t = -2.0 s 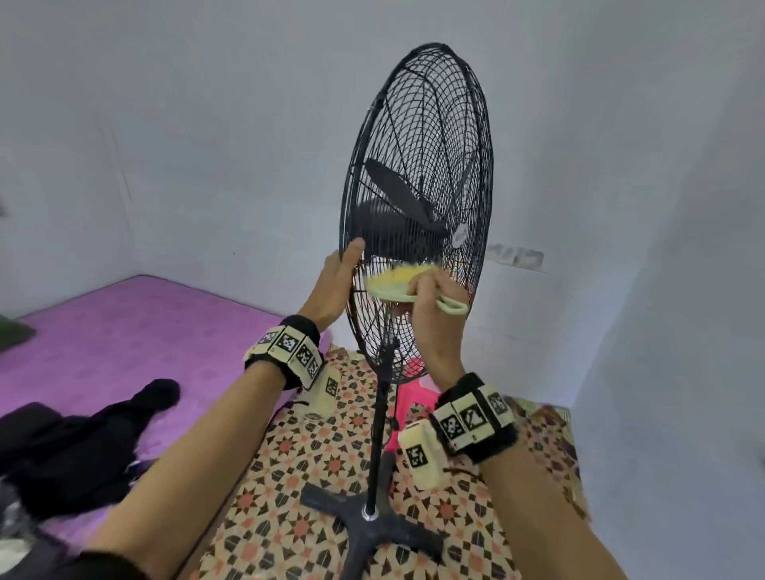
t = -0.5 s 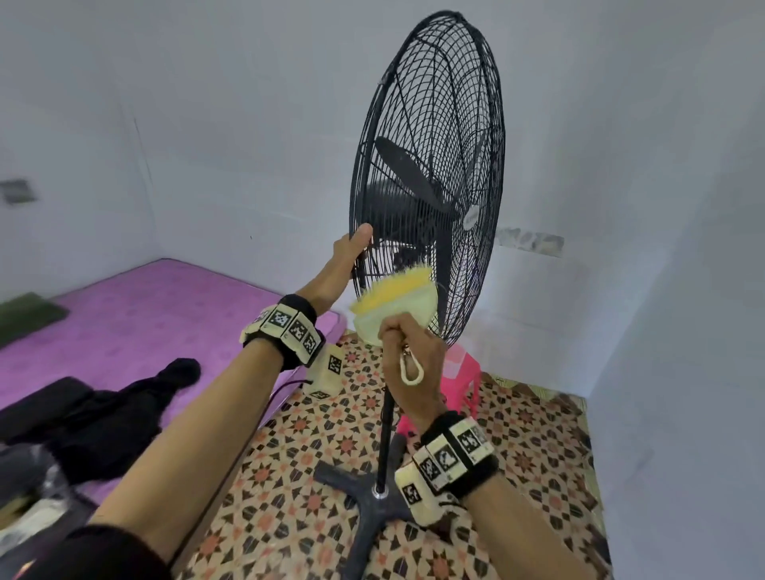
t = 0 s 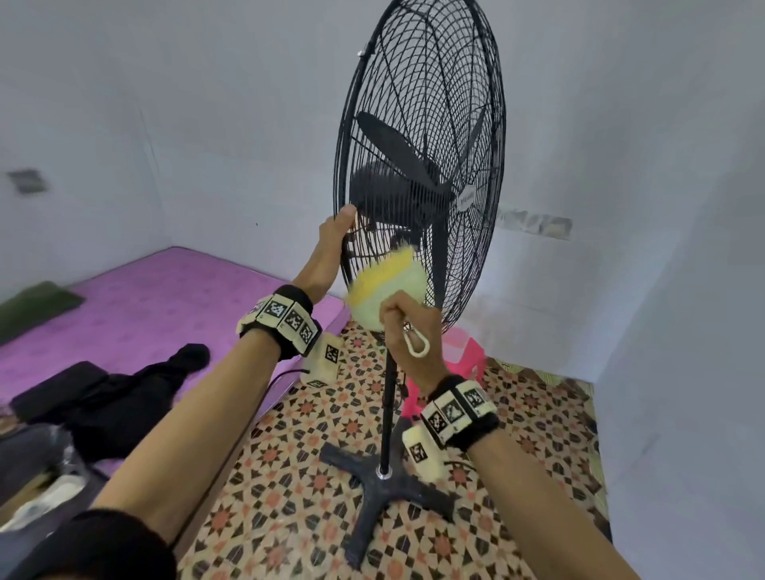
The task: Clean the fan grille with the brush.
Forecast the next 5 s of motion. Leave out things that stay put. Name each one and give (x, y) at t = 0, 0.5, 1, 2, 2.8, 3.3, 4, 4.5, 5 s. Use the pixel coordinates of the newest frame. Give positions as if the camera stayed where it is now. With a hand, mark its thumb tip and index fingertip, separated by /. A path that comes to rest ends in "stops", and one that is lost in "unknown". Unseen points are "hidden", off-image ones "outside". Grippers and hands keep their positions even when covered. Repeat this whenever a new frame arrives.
pale green brush with yellow bristles: (386, 287) (398, 318) (418, 335) (418, 259) (419, 278) (434, 241) (433, 273) (441, 233) (436, 252)
black pedestal fan: (421, 185) (431, 187) (441, 190) (436, 188) (431, 189) stops
left hand: (350, 203)/(356, 218) (359, 207)/(357, 220) (341, 211)/(342, 221) (334, 214)/(345, 225) (333, 212)/(340, 227) (332, 213)/(339, 229) (331, 216)/(344, 227) (330, 217)/(345, 225) (329, 214)/(331, 229)
right hand: (391, 304)/(383, 318) (409, 327)/(403, 341) (432, 333)/(429, 346) (445, 255)/(436, 256) (439, 267)/(434, 273) (451, 242)/(456, 219) (452, 261)/(449, 244) (461, 237)/(461, 218) (455, 237)/(452, 227)

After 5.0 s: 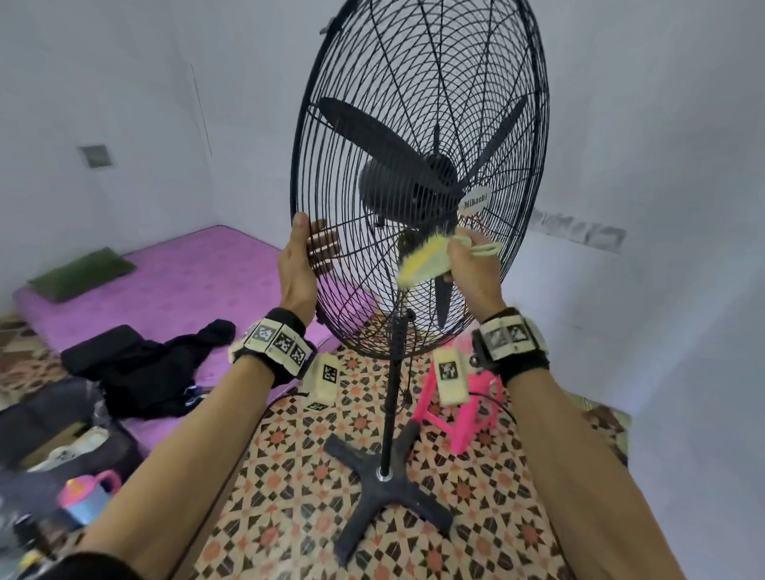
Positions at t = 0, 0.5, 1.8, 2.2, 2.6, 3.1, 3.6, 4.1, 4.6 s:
pale green brush with yellow bristles: (429, 259) (447, 255) (470, 229) (471, 206) (475, 207) (475, 228) (470, 213) (471, 231) (480, 225)
left hand: (296, 210)/(316, 226) (299, 214)/(327, 223) (301, 212)/(329, 223) (300, 211)/(326, 224) (300, 212)/(328, 225) (303, 211)/(330, 224) (301, 209)/(327, 222) (312, 268)/(336, 272) (314, 266)/(342, 273)
right hand: (452, 245)/(451, 233) (471, 240)/(475, 229) (491, 223)/(498, 204) (491, 203)/(496, 183) (500, 208)/(505, 192) (498, 223)/(502, 208) (492, 206)/(499, 183) (492, 226)/(495, 209) (497, 225)/(501, 211)

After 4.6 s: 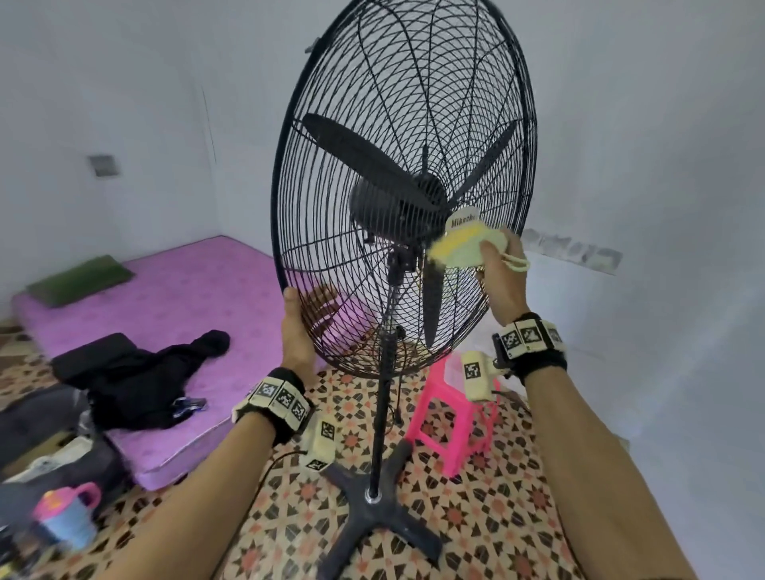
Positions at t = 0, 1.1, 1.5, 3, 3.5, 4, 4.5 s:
pale green brush with yellow bristles: (465, 246) (422, 286) (404, 311) (372, 371) (398, 337) (388, 363) (364, 373)
black pedestal fan: (405, 205) (391, 205) (396, 206) (381, 220) (381, 219) (391, 219) (392, 218)
left hand: (291, 283)/(324, 290) (277, 282)/(312, 284) (293, 289)/(322, 293) (300, 290)/(333, 299) (303, 290)/(335, 295) (308, 294)/(336, 297) (317, 294)/(334, 296)
right hand: (482, 247)/(486, 233) (430, 289)/(441, 264) (415, 308)/(423, 282) (384, 367)/(397, 338) (417, 332)/(418, 313) (389, 379)/(432, 366) (371, 385)/(412, 375)

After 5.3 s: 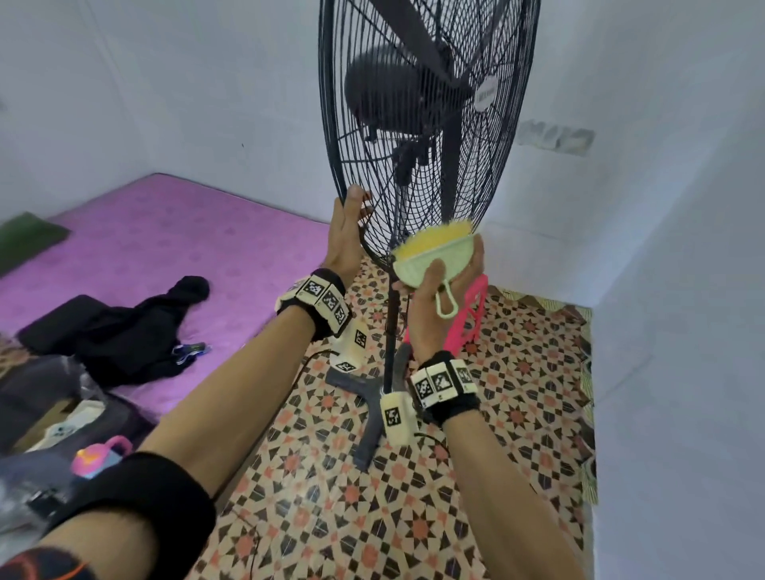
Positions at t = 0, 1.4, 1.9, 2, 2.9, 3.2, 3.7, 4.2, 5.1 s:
pale green brush with yellow bristles: (433, 254) (440, 276) (428, 270) (412, 263) (439, 261) (453, 255) (433, 239) (417, 238) (414, 250)
left hand: (352, 186)/(358, 193) (341, 206)/(348, 215) (347, 204)/(359, 211) (343, 203)/(352, 207) (379, 213)/(358, 214) (345, 222)/(347, 229) (332, 196)/(315, 208) (296, 204)/(294, 215) (312, 193)/(305, 210)
right hand: (444, 262)/(479, 243) (437, 287)/(445, 277) (428, 282)/(429, 279) (424, 276)/(420, 267) (446, 271)/(451, 245) (465, 266)/(479, 243) (449, 244)/(446, 228) (418, 249)/(421, 242) (410, 270)/(404, 270)

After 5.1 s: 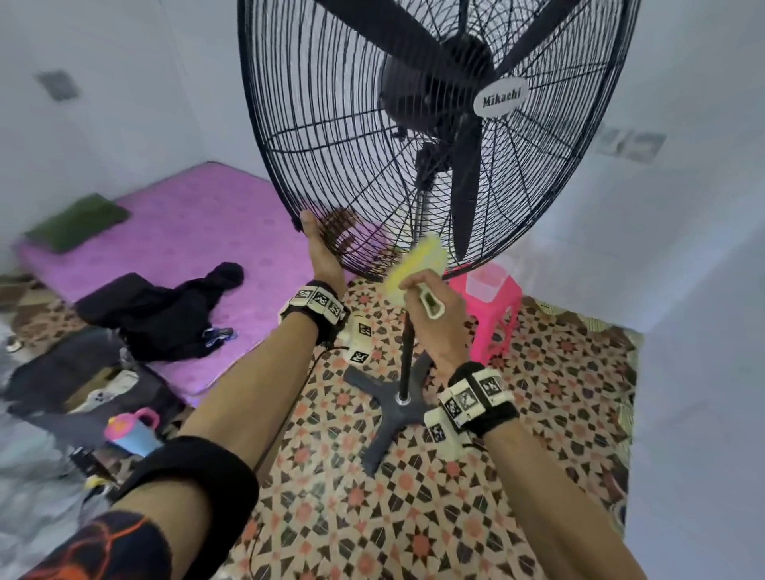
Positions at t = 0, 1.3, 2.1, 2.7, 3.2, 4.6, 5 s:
pale green brush with yellow bristles: (415, 269) (422, 251) (418, 215) (465, 232) (474, 200) (492, 176) (507, 153)
black pedestal fan: (438, 87) (450, 87) (446, 82) (457, 82) stops
left hand: (305, 202)/(310, 215) (372, 222)/(301, 233) (340, 217)/(294, 209) (356, 223)/(307, 233) (380, 221)/(318, 238) (381, 226)/(317, 253) (393, 222)/(317, 252)
right hand: (409, 291)/(402, 290) (423, 265)/(411, 258) (418, 232)/(413, 230) (461, 242)/(461, 244) (473, 224)/(471, 228) (490, 188)/(487, 189) (507, 159)/(505, 165)

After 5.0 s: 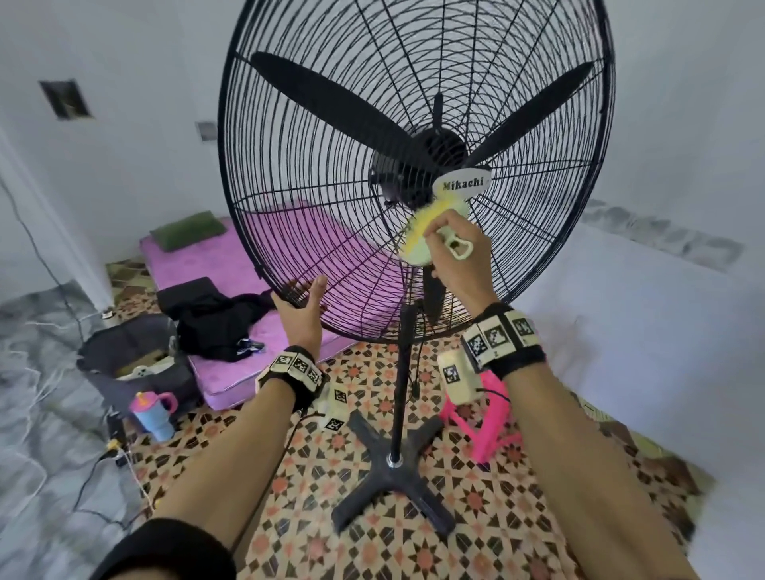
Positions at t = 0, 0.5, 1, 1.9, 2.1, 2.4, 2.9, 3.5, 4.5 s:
pale green brush with yellow bristles: (432, 230) (433, 224) (455, 223) (453, 229) (416, 279) (409, 296) (414, 297) (431, 258) (435, 271)
left hand: (323, 271)/(278, 285) (324, 274)/(275, 285) (322, 275)/(274, 288) (335, 287)/(290, 298) (336, 283)/(306, 297) (338, 291)/(312, 302) (333, 287)/(305, 298) (334, 293)/(316, 295) (366, 310)/(341, 313)
right hand: (432, 235)/(428, 240) (433, 223)/(430, 230) (458, 231)/(478, 186) (463, 236)/(481, 199) (418, 284)/(433, 242) (409, 303)/(428, 262) (419, 301)/(427, 260) (435, 269)/(461, 232) (439, 284)/(448, 266)

